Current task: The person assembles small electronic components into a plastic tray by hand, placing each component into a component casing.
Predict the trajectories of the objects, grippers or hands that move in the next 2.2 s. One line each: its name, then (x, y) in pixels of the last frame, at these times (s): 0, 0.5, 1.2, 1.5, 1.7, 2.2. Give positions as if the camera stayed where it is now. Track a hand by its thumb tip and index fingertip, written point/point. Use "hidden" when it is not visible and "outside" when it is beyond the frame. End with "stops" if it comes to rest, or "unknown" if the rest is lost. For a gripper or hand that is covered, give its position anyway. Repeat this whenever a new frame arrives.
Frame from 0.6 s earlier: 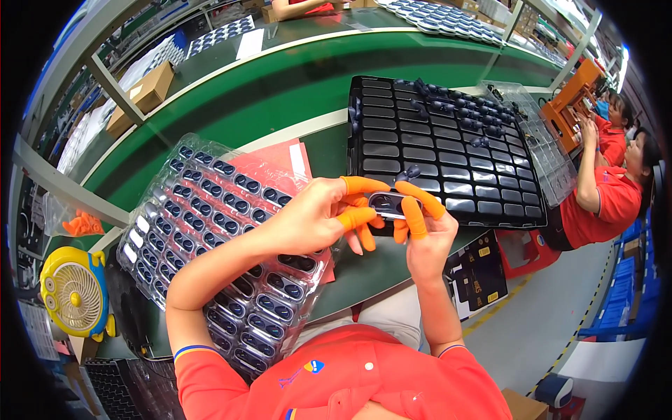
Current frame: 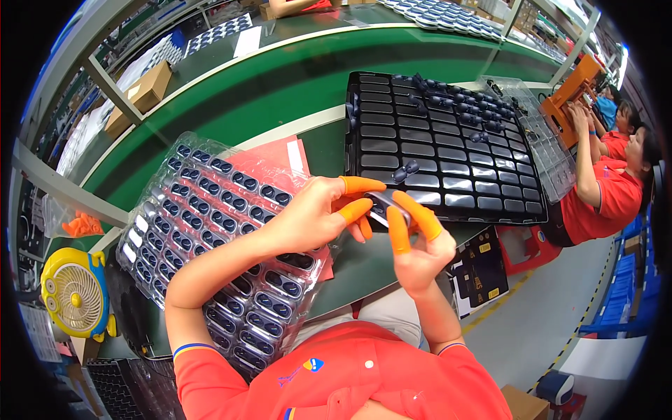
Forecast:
dark blue oval component casing: (386, 207) (390, 213) (375, 229) (272, 168) hidden hidden
left hand: (367, 205)/(381, 190) (373, 211)/(381, 212) (367, 216)/(374, 205) (257, 158)/(265, 147) (161, 157)/(170, 146) (164, 187)/(168, 168)
right hand: (392, 211)/(399, 195) (379, 213)/(390, 190) (383, 216)/(371, 220) (419, 195)/(396, 192) (430, 207)/(416, 199) (424, 212)/(415, 202)

